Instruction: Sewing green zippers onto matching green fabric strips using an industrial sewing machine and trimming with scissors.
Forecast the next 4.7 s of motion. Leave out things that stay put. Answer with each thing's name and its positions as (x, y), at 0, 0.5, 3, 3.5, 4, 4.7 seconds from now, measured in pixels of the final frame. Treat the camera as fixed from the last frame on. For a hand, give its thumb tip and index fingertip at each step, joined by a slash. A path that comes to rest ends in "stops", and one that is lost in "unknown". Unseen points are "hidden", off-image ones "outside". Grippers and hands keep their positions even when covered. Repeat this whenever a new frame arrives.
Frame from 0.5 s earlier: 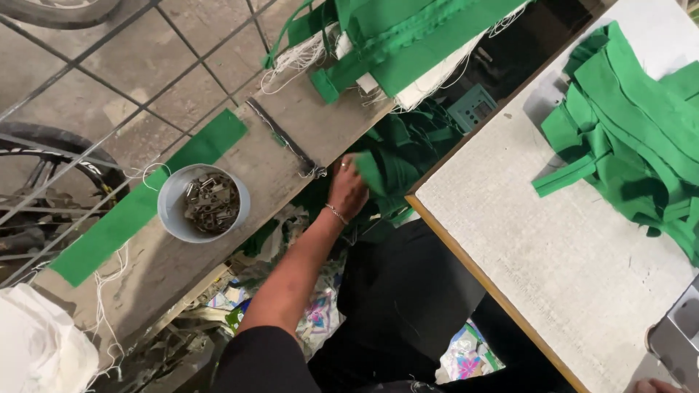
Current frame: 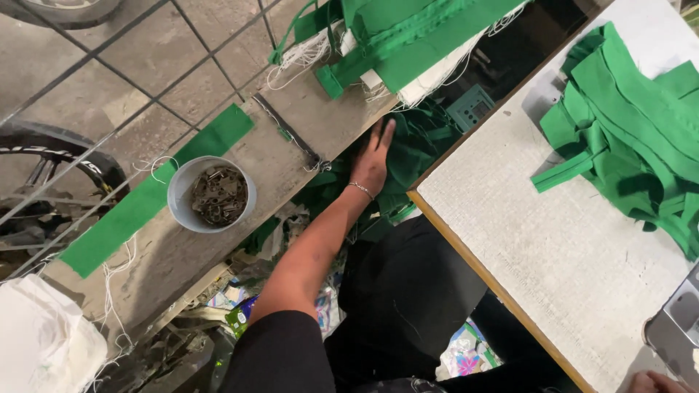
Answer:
left hand: (382, 154)/(392, 126) (379, 174)/(395, 159) unknown

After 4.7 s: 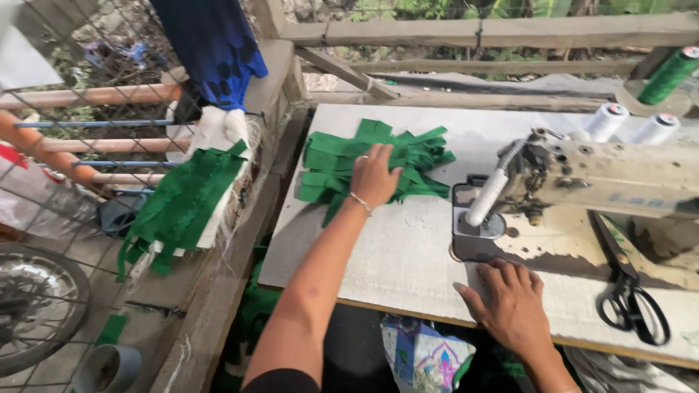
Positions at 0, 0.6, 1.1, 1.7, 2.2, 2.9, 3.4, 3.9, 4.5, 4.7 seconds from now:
green fabric strip with zipper: hidden (358, 165) (368, 254) (381, 259) (385, 256) (461, 359) (471, 355) (404, 344) (426, 359) (419, 363)
left hand: (401, 168)/(392, 147) (397, 185)/(400, 195) (417, 295)/(419, 285) (427, 317)/(434, 291) (430, 330)/(442, 294) (469, 353)/(474, 303) (423, 386)/(419, 377) (399, 378)/(400, 365) (423, 342)/(424, 335) (427, 346)/(429, 335)
right hand: (463, 293)/(480, 268) (462, 292)/(480, 267) (433, 327)/(438, 294) (460, 328)/(467, 292) (466, 324)/(465, 306) (480, 340)/(471, 327) (599, 306)/(615, 295) (417, 391)/(414, 325) (432, 351)/(427, 344) (428, 349)/(427, 345)

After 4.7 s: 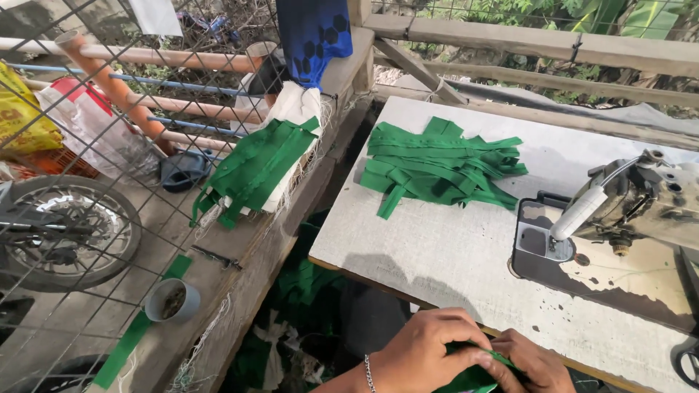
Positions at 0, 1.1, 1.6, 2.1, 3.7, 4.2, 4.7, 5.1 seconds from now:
green fabric strip with zipper: (472, 371) (463, 270) (470, 278) (470, 276) (478, 267) (474, 264) (482, 252) (494, 237)
left hand: (488, 355)/(493, 344) (515, 315)/(525, 288) (520, 342)/(533, 296) (520, 343)/(533, 295) (527, 333)/(533, 294) (528, 340)/(532, 294) (537, 320)/(539, 280) (543, 297)/(549, 264)
right hand: (480, 359)/(478, 355) (541, 301)/(539, 294) unknown

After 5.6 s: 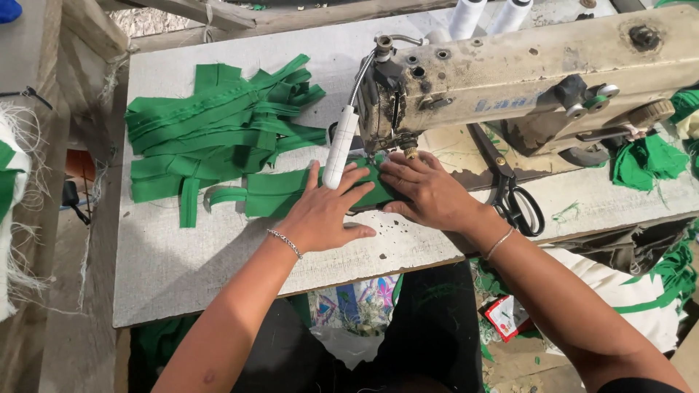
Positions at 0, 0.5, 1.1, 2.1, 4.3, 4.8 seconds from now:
green fabric strip with zipper: (312, 191) (313, 191) (312, 185) (309, 180) (323, 197) (288, 217)
left hand: (377, 229)/(371, 187) (384, 224)/(370, 180) (378, 223)/(369, 179) stops

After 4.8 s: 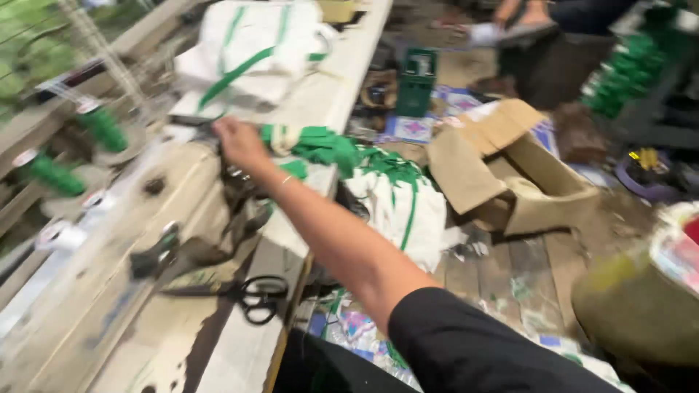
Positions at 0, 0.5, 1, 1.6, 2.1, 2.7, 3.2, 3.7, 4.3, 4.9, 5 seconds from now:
large black-handled scissors: (232, 290) (232, 290) (232, 290) (274, 362) outside outside (242, 289) (198, 315) stops
right hand: (225, 132)/(219, 118) (299, 138)/(285, 110) (292, 240)/(286, 236) (329, 331)/(318, 309) outside outside (296, 267)/(272, 255) outside outside outside outside

